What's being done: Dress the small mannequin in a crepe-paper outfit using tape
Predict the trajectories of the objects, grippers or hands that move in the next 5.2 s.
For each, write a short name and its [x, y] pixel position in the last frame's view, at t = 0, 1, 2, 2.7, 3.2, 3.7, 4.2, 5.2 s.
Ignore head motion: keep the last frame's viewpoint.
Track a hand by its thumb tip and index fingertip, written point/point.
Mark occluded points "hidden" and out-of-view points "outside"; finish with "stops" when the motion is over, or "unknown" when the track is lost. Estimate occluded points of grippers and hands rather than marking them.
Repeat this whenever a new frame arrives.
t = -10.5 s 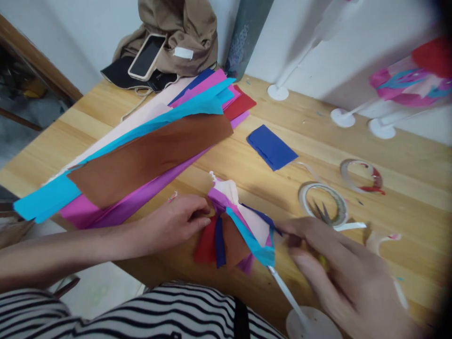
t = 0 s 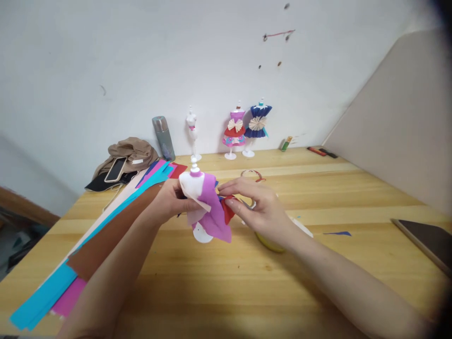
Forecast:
small white mannequin in purple and pale pink crepe-paper dress: [201, 202] [203, 202] [204, 201] [204, 201] [204, 200] [208, 201] [210, 203] [214, 203]
left hand: [209, 207]/[205, 195] [212, 208]/[208, 198] [212, 207]/[208, 198] [212, 204]/[209, 194] [209, 205]/[208, 197] [217, 212]/[210, 203] [219, 220]/[213, 210] [227, 212]/[220, 205]
right hand: [227, 196]/[217, 198] [227, 196]/[220, 194] [231, 193]/[230, 202] [228, 193]/[229, 198] [230, 202]/[223, 205] [223, 196]/[226, 204] [222, 196]/[227, 191] [228, 206]/[229, 208]

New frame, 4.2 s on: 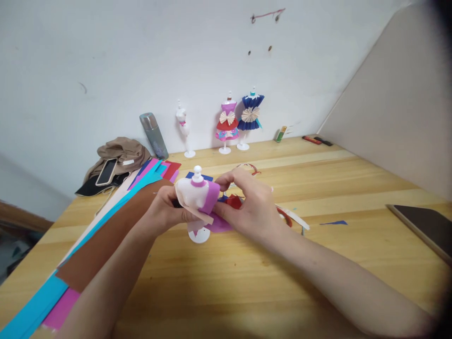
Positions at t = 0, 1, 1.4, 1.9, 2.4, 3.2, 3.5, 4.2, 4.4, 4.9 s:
left hand: [208, 222]/[204, 210] [216, 213]/[209, 206] [213, 203]/[204, 197] [207, 196]/[203, 194] [205, 195]/[201, 192] [204, 194]/[198, 210] [203, 193]/[198, 208] [201, 202]/[204, 200] [195, 203]/[196, 206] [195, 203]/[201, 178]
right hand: [212, 196]/[216, 191] [218, 206]/[218, 208] [218, 199]/[216, 202] [221, 209]/[206, 211] [220, 203]/[206, 207] [206, 207]/[209, 205] unknown

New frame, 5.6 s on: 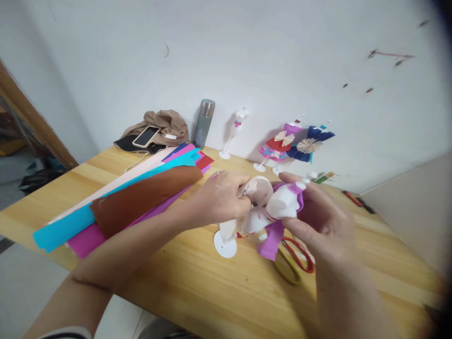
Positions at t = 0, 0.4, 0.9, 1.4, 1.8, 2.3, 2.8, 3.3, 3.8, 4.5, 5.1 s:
small white mannequin in purple and pale pink crepe-paper dress: [267, 214] [264, 212] [273, 205] [275, 204] [280, 204] [274, 210] [273, 207] [270, 207] [269, 206] [271, 210] [269, 211]
left hand: [243, 199]/[252, 203] [241, 199]/[241, 205] [253, 207]/[251, 211] [253, 203]/[258, 219] [291, 229]/[288, 222] [266, 189]/[262, 199] [269, 203]/[264, 196] [262, 201]/[252, 189] [270, 202]/[258, 181] [285, 211]/[275, 188] [283, 213]/[277, 196]

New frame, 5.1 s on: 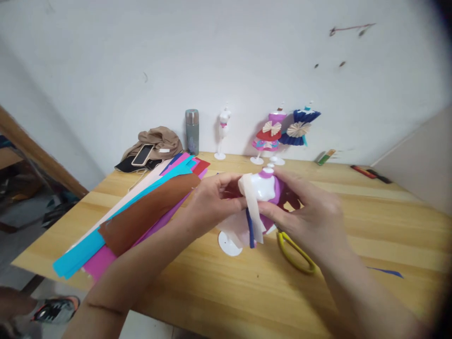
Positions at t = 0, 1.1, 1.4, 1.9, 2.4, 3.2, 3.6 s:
left hand: [262, 205]/[258, 190] [266, 205]/[257, 204] [255, 205]/[252, 203] [256, 201]/[255, 192] [255, 200]/[255, 194] [261, 203]/[257, 201] [257, 205]/[256, 200]
right hand: [251, 198]/[260, 173] [264, 194]/[260, 174] [273, 195]/[260, 172] [281, 192]/[269, 192] [278, 207]/[291, 222] [275, 213]/[273, 231] [267, 208]/[279, 227]

